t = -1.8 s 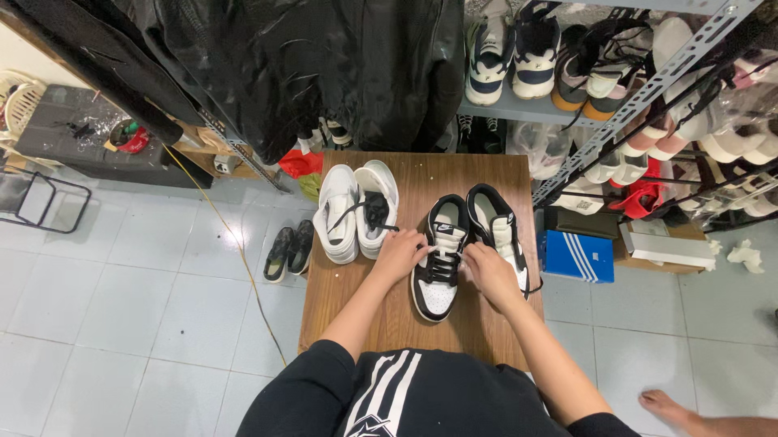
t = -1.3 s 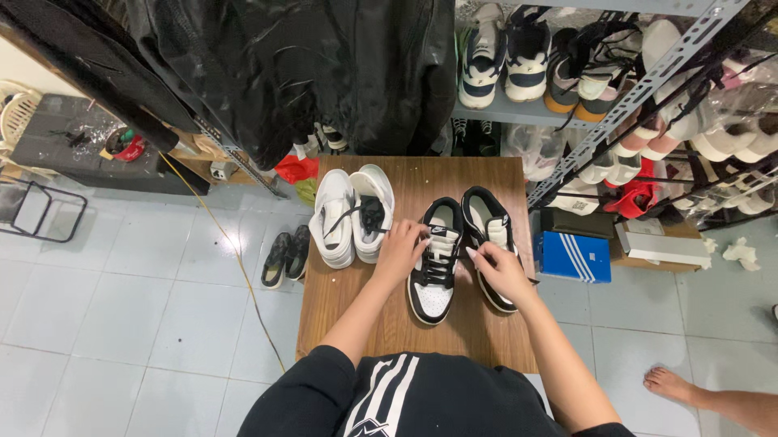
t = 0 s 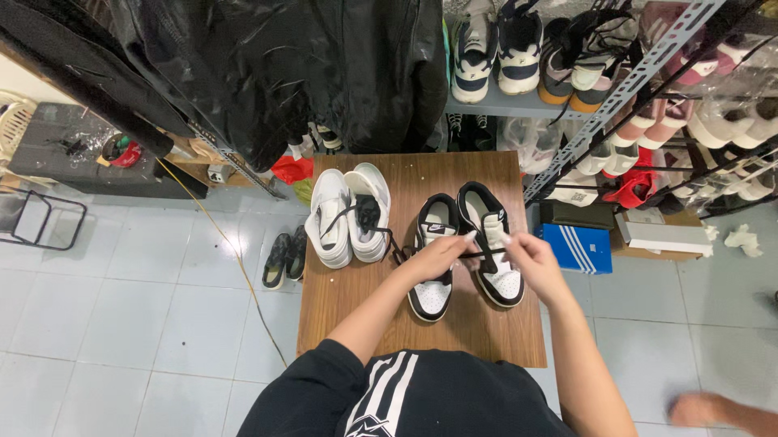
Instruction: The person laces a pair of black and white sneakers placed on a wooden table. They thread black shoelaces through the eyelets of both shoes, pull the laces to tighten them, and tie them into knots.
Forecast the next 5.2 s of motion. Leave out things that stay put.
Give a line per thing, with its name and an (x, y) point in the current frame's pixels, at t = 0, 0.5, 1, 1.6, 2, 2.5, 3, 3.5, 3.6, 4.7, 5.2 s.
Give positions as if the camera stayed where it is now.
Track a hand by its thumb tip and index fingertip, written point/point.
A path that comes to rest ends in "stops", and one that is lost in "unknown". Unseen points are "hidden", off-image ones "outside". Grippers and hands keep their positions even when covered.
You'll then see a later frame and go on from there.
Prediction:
black shoelace: (474, 254) (440, 266) (431, 270) (447, 265) (450, 264) (439, 266) (420, 246) (430, 255) (430, 256) (386, 257) (420, 268)
left hand: (466, 235)/(471, 250) (403, 252)/(411, 263) (402, 276)/(403, 273) (445, 254)/(448, 247) (446, 252)/(448, 248) (442, 250)/(441, 246) (315, 220)/(311, 220) (397, 242)/(381, 208) (404, 248)/(395, 214) (331, 235)/(335, 218) (390, 254)/(401, 236)
right hand: (507, 243)/(507, 257) (504, 265)/(497, 260) (466, 250)/(475, 249) (461, 246)/(470, 244) (460, 248)/(469, 243) (457, 259)/(448, 239) (457, 255)/(453, 239) (463, 237)/(465, 235) (473, 245)/(474, 244) (407, 280)/(415, 277) (401, 303)/(402, 291)

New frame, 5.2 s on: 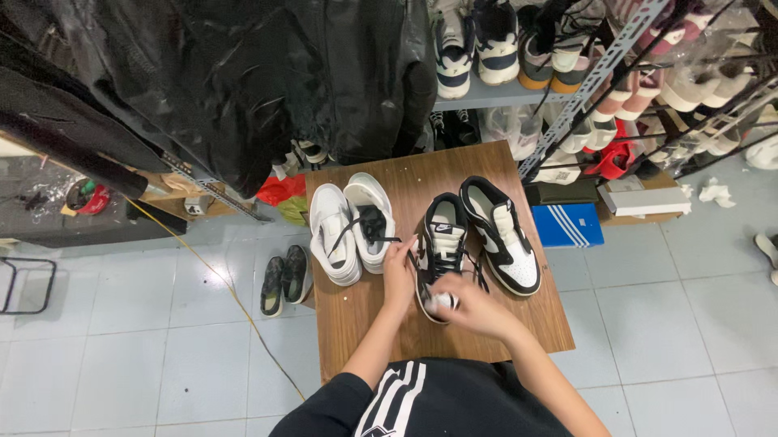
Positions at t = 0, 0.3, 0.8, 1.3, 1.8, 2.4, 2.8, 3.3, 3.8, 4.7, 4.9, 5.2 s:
left hand: (407, 257)/(415, 238) (417, 244)/(414, 236) (418, 241)/(413, 235) (418, 242)/(414, 239) (423, 242)/(417, 238) (426, 237)/(419, 234) (423, 244)/(429, 234) (426, 249)/(432, 236) (455, 231)/(451, 220) (456, 261)/(459, 248) (461, 255)/(462, 249) (454, 248)/(448, 245)
right hand: (434, 305)/(431, 293) (446, 252)/(442, 245) (441, 251)/(438, 245) (438, 252)/(436, 244) (437, 252)/(436, 245) (438, 250)/(437, 243) (455, 235)/(457, 235) (624, 256)/(622, 259) (441, 295)/(470, 257) (462, 290)/(466, 286) (460, 292)/(465, 289) (467, 289)/(467, 288)

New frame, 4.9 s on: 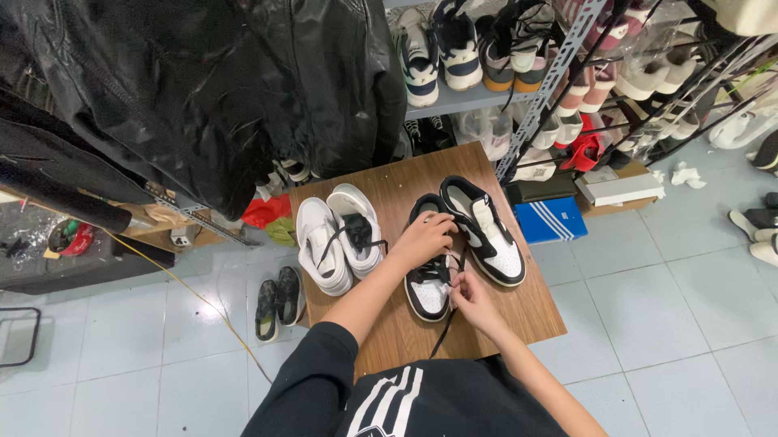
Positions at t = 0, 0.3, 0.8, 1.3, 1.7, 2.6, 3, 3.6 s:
black shoelace: (440, 271) (436, 268) (428, 254) (438, 252) (438, 258) (435, 268) (438, 266) (423, 257)
left hand: (446, 254)/(446, 249) (438, 247)/(432, 245) (330, 225)/(328, 224) (435, 251)/(435, 246) (421, 262)/(421, 267) (434, 247)/(437, 239) (442, 245)/(442, 240) (405, 229)/(402, 226)
right hand: (450, 291)/(454, 288) (455, 288)/(455, 286) (529, 256)/(521, 262) (551, 243)/(530, 221) (496, 250)/(496, 240) (455, 245)/(466, 236) (454, 241)/(462, 231) (452, 246)/(446, 234)

